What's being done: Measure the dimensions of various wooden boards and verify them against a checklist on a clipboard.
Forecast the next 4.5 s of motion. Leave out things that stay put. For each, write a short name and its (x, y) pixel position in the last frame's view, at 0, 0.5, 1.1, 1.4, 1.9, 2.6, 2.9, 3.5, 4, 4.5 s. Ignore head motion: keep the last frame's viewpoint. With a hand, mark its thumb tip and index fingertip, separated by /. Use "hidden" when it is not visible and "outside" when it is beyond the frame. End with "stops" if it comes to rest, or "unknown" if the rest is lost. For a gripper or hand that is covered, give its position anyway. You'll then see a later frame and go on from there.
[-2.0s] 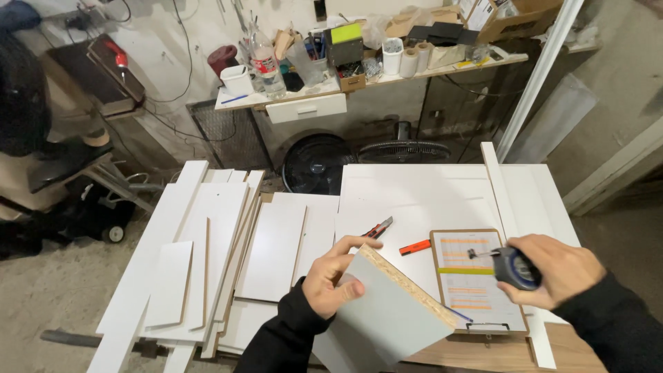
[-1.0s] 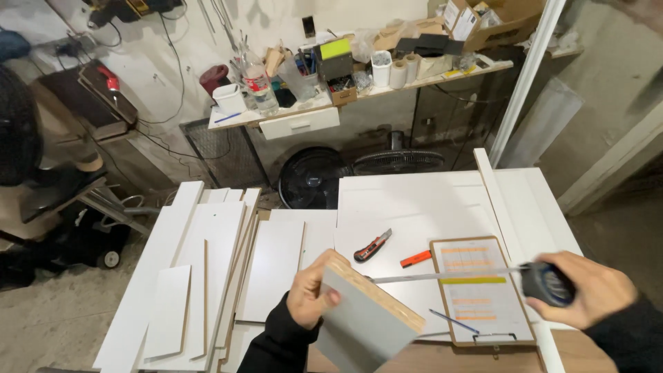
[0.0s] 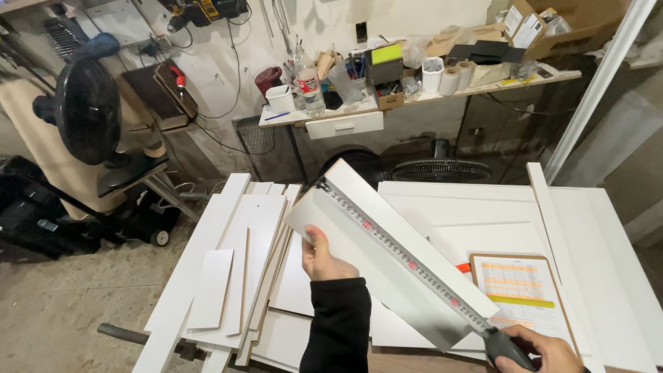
white laminated board: (388, 254) (323, 205) (328, 201) (342, 205) (355, 195) (354, 197) (338, 198) (346, 186) (348, 181) (348, 180)
blue and black tape measure: (507, 350) (579, 313) (615, 297) (628, 291) (584, 281) (618, 296) (614, 296) (636, 280) (645, 272) (649, 270)
left hand: (307, 227)/(318, 212) (223, 204)/(242, 181) (223, 208)/(243, 189) (235, 209)/(253, 186) (246, 202)/(264, 181) (239, 200)/(259, 176) (229, 206)/(248, 180) (239, 199)/(258, 177) (242, 195)/(262, 173) (243, 195)/(263, 173)
right hand: (497, 359)/(501, 334) (551, 325)/(571, 285) (581, 309)/(609, 267) (593, 302)/(616, 263) (293, 196)/(267, 180) (592, 311)/(594, 276) (586, 312)/(599, 278) (602, 294)/(622, 253) (609, 282)/(632, 243) (612, 282)/(636, 241)

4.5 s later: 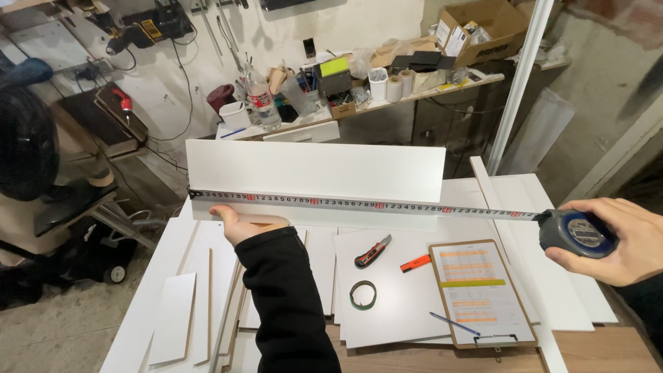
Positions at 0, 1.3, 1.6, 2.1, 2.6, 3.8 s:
white laminated board: (315, 185) (313, 188) (321, 204) (368, 301) (350, 331) (362, 319)
blue and black tape measure: (578, 234) (581, 237) (525, 284) (552, 369) (587, 345) (570, 308)
left hand: (210, 209)/(230, 185) (211, 211)/(229, 187) (239, 219)/(249, 200) (303, 287)/(309, 291) (293, 348)/(307, 338) (335, 357)/(346, 363)
right hand: (552, 250)/(566, 212) (553, 255)/(570, 215) (522, 288)/(511, 273) (546, 352)/(530, 355) (574, 322)/(575, 337) (479, 320)/(485, 312)

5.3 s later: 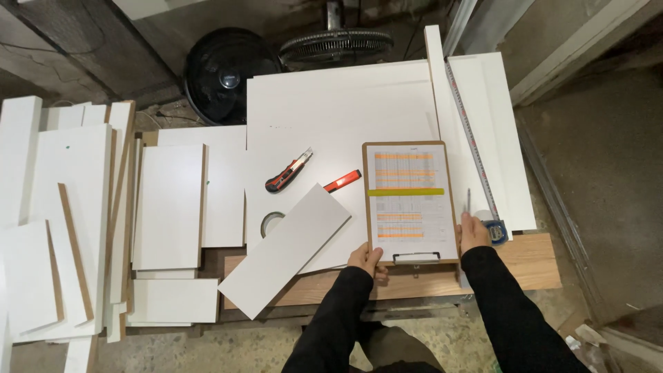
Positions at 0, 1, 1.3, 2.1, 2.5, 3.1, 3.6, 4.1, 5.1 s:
clipboard with checklist: (409, 202) (390, 220) (366, 244) (391, 257) (391, 256) (374, 267) (356, 231) (336, 170) (368, 246)
blue ballpoint pen: (468, 203) (624, 190) outside outside outside outside outside (547, 141) (588, 201)
yellow ruler strip: (406, 192) (387, 203) (364, 217) (374, 232) (375, 233) (374, 244) (362, 220) (334, 165) (361, 205)
left hand: (379, 248)/(382, 249) (266, 240)/(297, 211) (186, 338)/(239, 271) outside/(240, 296) (188, 361)/(238, 314) outside/(217, 320) (173, 349)/(227, 289) (182, 242)/(226, 211) outside/(229, 295)
right hand: (464, 213)/(460, 224) (486, 216)/(566, 271) (485, 235)/(582, 296) (528, 267)/(633, 337) (523, 266)/(631, 329) outside/(602, 300) (574, 252)/(554, 203) (451, 184)/(452, 201) (470, 243)/(460, 206)

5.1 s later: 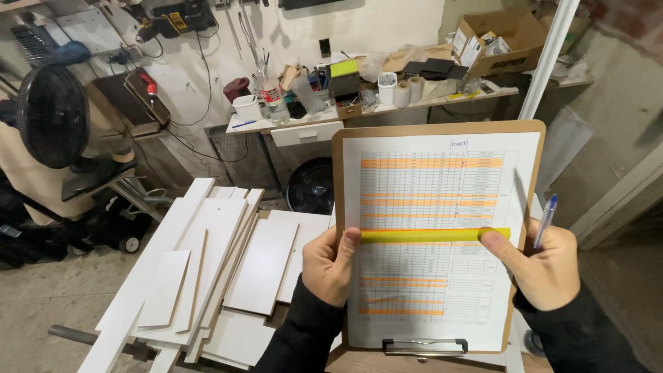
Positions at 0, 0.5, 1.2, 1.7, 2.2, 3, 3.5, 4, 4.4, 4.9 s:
clipboard with checklist: (433, 240) (438, 277) (447, 318) (437, 334) (439, 342) (449, 331) (459, 329) (461, 327) (456, 322) (455, 303)
blue ballpoint pen: (545, 221) (558, 229) (554, 245) (519, 254) (519, 267) (526, 248) (510, 290) (541, 298) (538, 287) (538, 263)
yellow ruler strip: (429, 235) (441, 233) (443, 255) (429, 270) (431, 282) (441, 268) (441, 272) (445, 278) (444, 274) (444, 253)
left hand: (355, 233)/(370, 234) (361, 233)/(374, 253) (363, 254)/(384, 290) (367, 267)/(386, 286) (381, 292)/(391, 295) (402, 343)/(412, 321) (407, 346)/(419, 330) (407, 348)/(422, 332) (404, 339)/(415, 324) (403, 317)/(415, 301)
right hand: (488, 240)/(484, 226) (508, 236)/(496, 228) (509, 250)/(497, 246) (485, 269)/(473, 276) (484, 281)/(472, 283) (491, 268)/(527, 249) (529, 290)/(517, 266) (535, 296)/(527, 274) (526, 287)/(528, 268) (522, 263)/(528, 246)

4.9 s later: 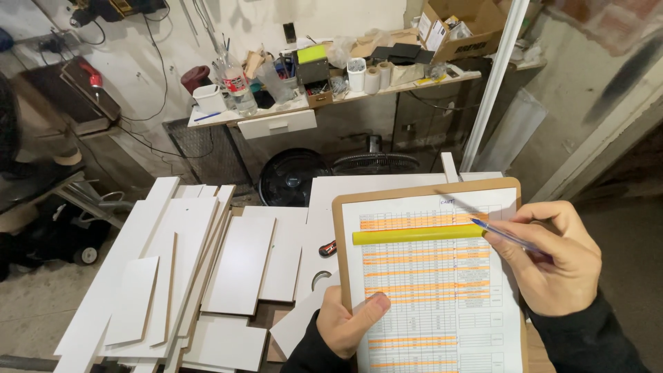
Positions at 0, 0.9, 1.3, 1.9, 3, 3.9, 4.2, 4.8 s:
clipboard with checklist: (432, 282) (431, 275) (429, 272) (426, 269) stops
blue ballpoint pen: (508, 236) (513, 231) (510, 230) (501, 224) (499, 228) stops
left hand: (383, 302)/(394, 284) (384, 292)/(393, 268) (382, 287)/(391, 265) (381, 279)/(389, 260) stops
right hand: (492, 237)/(497, 221) (495, 231)/(498, 215) (491, 231)/(496, 213) (484, 227)/(487, 208) (483, 228)/(485, 213) stops

